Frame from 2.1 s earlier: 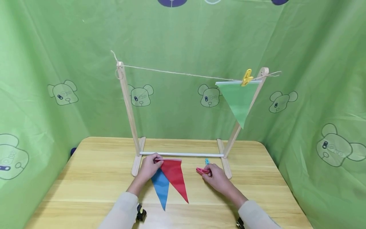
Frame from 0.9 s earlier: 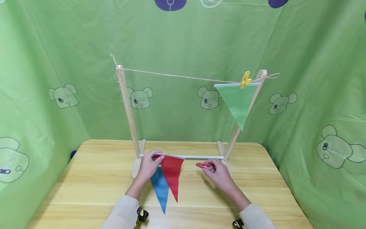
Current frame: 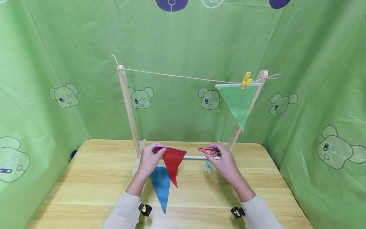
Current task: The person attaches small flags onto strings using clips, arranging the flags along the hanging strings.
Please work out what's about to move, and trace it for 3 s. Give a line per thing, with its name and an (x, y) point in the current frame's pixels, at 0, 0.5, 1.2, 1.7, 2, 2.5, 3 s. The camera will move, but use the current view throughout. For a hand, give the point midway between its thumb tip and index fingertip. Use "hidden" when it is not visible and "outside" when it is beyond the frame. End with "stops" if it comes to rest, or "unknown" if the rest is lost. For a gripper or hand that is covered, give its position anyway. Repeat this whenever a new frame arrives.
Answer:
red triangular flag: (173, 161) (174, 156) (177, 149) (180, 144) (181, 140) (183, 136) (185, 129)
red clip: (205, 150) (206, 143) (209, 131) (211, 123) (213, 117) (216, 108) (215, 99)
left hand: (175, 147) (176, 143) (178, 137) (180, 132) (181, 127) (183, 122) (185, 115)
right hand: (215, 151) (216, 143) (220, 132) (222, 125) (224, 118) (228, 109) (228, 100)

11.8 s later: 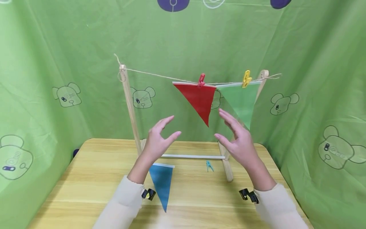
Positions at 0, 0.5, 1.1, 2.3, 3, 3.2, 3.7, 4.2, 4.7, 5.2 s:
left hand: (186, 124) (181, 136) (176, 150) (172, 164) (169, 163) (167, 163) (166, 163) (165, 165) stops
right hand: (225, 124) (225, 137) (220, 151) (216, 166) stops

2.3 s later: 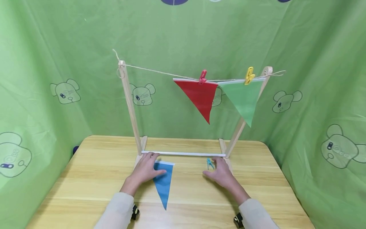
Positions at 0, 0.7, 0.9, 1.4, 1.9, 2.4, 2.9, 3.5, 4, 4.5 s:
left hand: (172, 162) (169, 161) (168, 161) (167, 161) (165, 163) (165, 165) stops

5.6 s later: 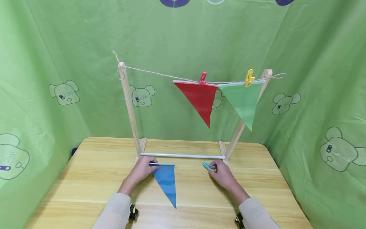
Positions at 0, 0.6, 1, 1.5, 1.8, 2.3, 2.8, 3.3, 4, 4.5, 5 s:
blue triangular flag: (166, 180) (166, 179) (167, 176) (167, 172) (165, 169) (163, 164) (162, 158) (162, 153) (160, 146) (159, 141) (160, 135)
light blue clip: (209, 167) (210, 165) (210, 163) (209, 162) (209, 160) (210, 156) (209, 152) (208, 147) (209, 138) (208, 131) (209, 124)
left hand: (168, 166) (170, 163) (171, 160) (170, 158) (168, 156) (166, 152) (165, 148) (165, 139) (163, 131) (161, 126) (162, 119)
right hand: (219, 167) (220, 166) (220, 164) (219, 163) (219, 162) (220, 157) (219, 153) (217, 148) (219, 139) (219, 132) (221, 125)

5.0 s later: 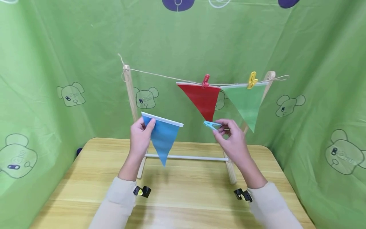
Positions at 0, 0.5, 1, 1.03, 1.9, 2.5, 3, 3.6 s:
blue triangular flag: (164, 136) (165, 129) (165, 124) (165, 123) (164, 115) (166, 109) (164, 104) (164, 101)
light blue clip: (212, 125) (212, 118) (211, 109) (211, 110) (206, 95) (197, 83) (189, 74) (177, 68)
left hand: (165, 120) (165, 114) (165, 108) (165, 108) (164, 99) (164, 93) (162, 88) (161, 83)
right hand: (223, 127) (223, 119) (223, 110) (223, 110) (218, 96) (211, 84) (202, 75) (190, 69)

